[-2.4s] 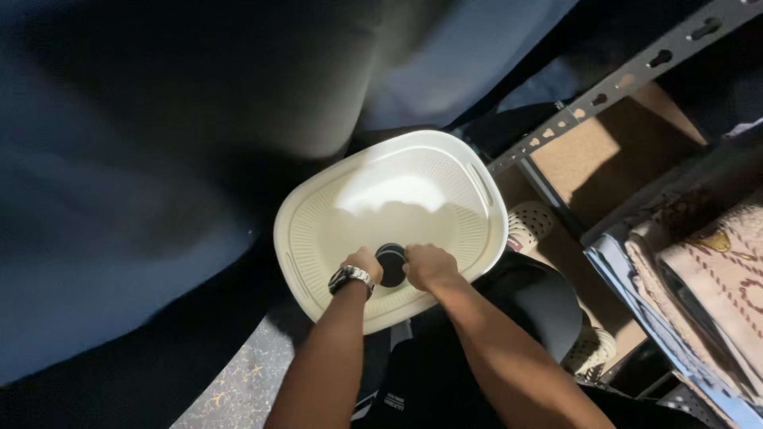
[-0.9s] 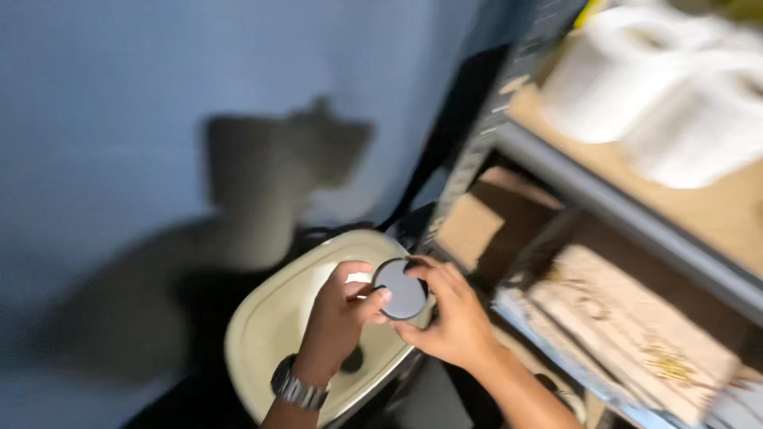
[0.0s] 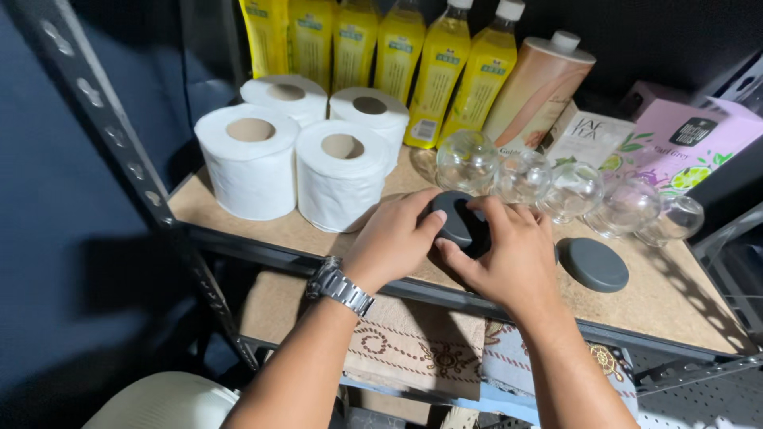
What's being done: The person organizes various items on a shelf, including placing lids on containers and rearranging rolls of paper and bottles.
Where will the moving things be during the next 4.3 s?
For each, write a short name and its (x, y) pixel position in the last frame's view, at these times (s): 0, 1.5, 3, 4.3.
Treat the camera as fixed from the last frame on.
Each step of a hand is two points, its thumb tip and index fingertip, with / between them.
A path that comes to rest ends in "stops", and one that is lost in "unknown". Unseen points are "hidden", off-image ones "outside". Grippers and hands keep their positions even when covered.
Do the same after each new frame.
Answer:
gray round stone disc: outside outside outside (418, 386)
left hand: (448, 202)/(444, 180) (298, 388)/(304, 363) outside (414, 332)/(412, 287)

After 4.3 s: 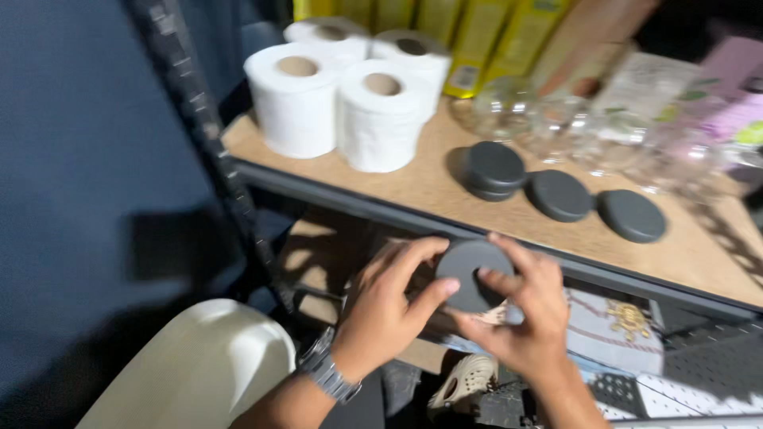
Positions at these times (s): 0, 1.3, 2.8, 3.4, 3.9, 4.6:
gray round stone disc: (473, 276) (588, 177) hidden hidden hidden hidden
dark round stone disc: hidden hidden outside (259, 416) (264, 424) (212, 410)
left hand: (461, 254)/(459, 216) (553, 189)/(546, 157) (206, 345)/(210, 357) (267, 425)/(243, 416) (263, 425)/(258, 418) (211, 414)/(216, 405)
right hand: (463, 279)/(496, 244) (564, 208)/(595, 169) (423, 294)/(429, 271) (239, 411)/(239, 396) (258, 415)/(251, 389) outside/(214, 388)

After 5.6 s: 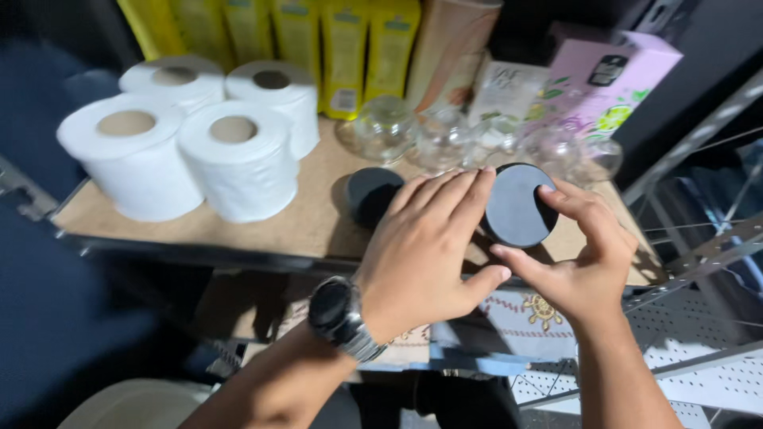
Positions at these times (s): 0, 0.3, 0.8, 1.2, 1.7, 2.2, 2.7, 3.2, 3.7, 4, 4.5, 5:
dark round stone disc: (374, 192) (374, 192) (374, 192) (374, 192) (374, 192) (386, 192) (391, 190) (388, 190) (392, 189) (393, 189) (387, 188) (394, 192)
dark round stone disc: (520, 205) (545, 202) (532, 210) (530, 207) (530, 208) (525, 208) (528, 206) (521, 206) (515, 207) (523, 203) (519, 201) (523, 207)
dark round stone disc: hidden (379, 221) (379, 221) (379, 221) (379, 221) (392, 217) (392, 216) (388, 217) (392, 217) (392, 216) (389, 215) (396, 219)
left hand: (499, 274)/(488, 178) (544, 260)/(526, 159) (539, 248)/(523, 168) (530, 245)/(504, 191) (539, 226)/(519, 172) (428, 242)/(401, 137) (424, 245)/(395, 149) (408, 240)/(380, 137) (406, 249)/(383, 151) (417, 251)/(390, 145) (432, 243)/(388, 145) (422, 254)/(378, 144)
right hand: (491, 250)/(538, 203) (516, 240)/(553, 197) (531, 231)/(557, 197) (529, 246)/(563, 203) (530, 245)/(566, 180) (520, 249)/(554, 184) (487, 255)/(525, 171) (461, 236)/(454, 161) (486, 253)/(515, 173) (521, 250)/(556, 172) (521, 247)/(550, 181) (612, 169)/(658, 133)

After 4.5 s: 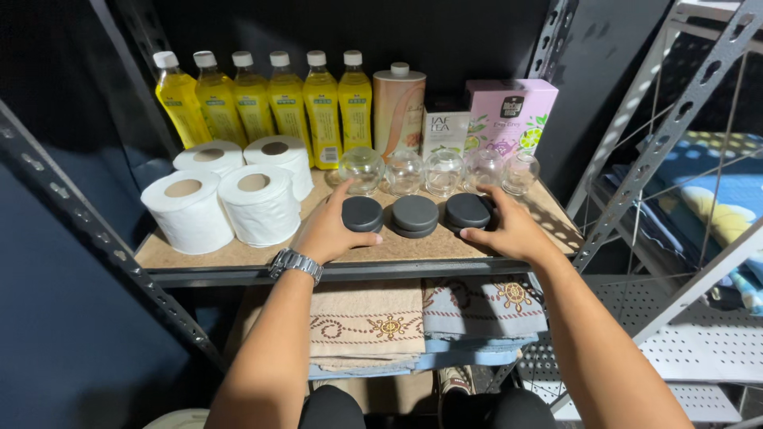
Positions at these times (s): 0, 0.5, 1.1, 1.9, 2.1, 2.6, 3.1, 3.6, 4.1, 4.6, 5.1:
small glass cupping jar: (520, 173) (526, 173) (526, 175) (497, 171) stops
left hand: (391, 238)/(354, 178) (384, 245)/(347, 178) (391, 237)/(352, 175) (381, 243)/(335, 185) (379, 241)/(329, 181) (377, 242)/(329, 178) stops
right hand: (465, 238)/(480, 188) (522, 173)/(549, 143) (515, 190)/(541, 156) (356, 193)/(355, 150) (374, 194)/(369, 140) (399, 188)/(395, 152) (388, 185)/(390, 154) (398, 164)/(414, 136) (433, 181)/(434, 150) (458, 167)/(459, 131) (477, 183)/(475, 150)

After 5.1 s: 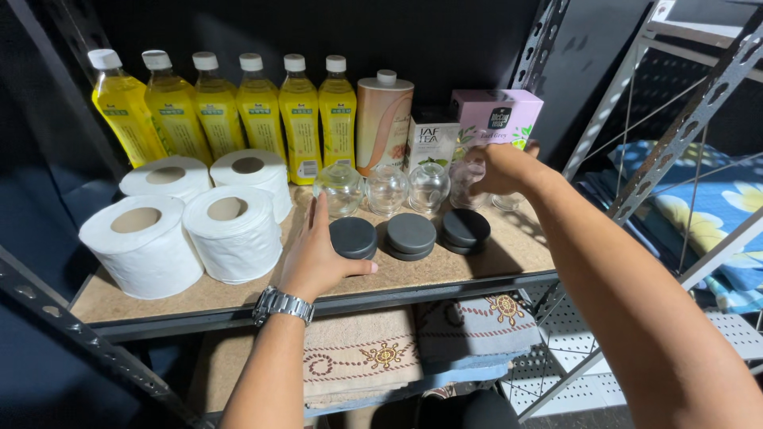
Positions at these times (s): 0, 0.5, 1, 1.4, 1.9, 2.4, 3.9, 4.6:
dark round stone disc: (465, 226) (465, 226) (465, 226) (465, 226) (465, 226) (465, 226) (450, 228) (448, 228)
dark round stone disc: (464, 247) (464, 247) (464, 247) (464, 247) hidden hidden (450, 249) (448, 249)
left hand: (382, 269)/(318, 191) (380, 269)/(317, 192) (382, 267)/(318, 190) (379, 272)/(318, 186) (370, 275)/(332, 203) (367, 270)/(325, 198) (372, 266)/(324, 200) (354, 267)/(308, 209)
right hand: (470, 194)/(464, 160) (507, 192)/(499, 151) (502, 195)/(499, 158) (472, 196)/(477, 149) (413, 267)/(418, 210) (404, 260)/(410, 208) (455, 257)/(466, 206) (463, 257)/(472, 207)

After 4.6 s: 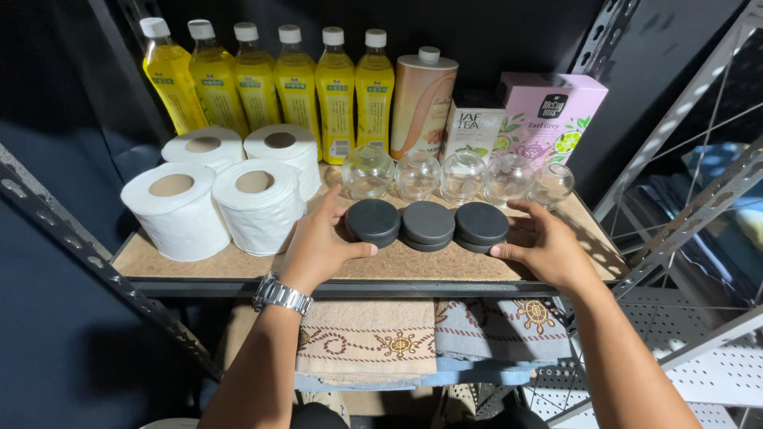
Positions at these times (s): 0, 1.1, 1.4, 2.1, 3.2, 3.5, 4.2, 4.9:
white toilet paper roll: (176, 211) (176, 211) (176, 211) (170, 210) (177, 88) (196, 108) (189, 107) (189, 115)
white toilet paper roll: (260, 206) (260, 206) (260, 206) (253, 207) (258, 210) (257, 207) (261, 109) (269, 113)
left hand: (375, 254)/(336, 190) (223, 248)/(129, 186) (189, 225)/(92, 177) (206, 231)/(114, 164) (216, 132)/(145, 93) (223, 157)/(152, 124) (215, 139)/(145, 116) (225, 155)/(152, 116)
right hand: (492, 255)/(509, 203) (460, 250)/(505, 190) (252, 269)/(302, 171) (239, 254)/(306, 157) (235, 252)/(301, 162) (247, 248)/(309, 160) (239, 140)/(324, 80) (241, 165)/(317, 116)

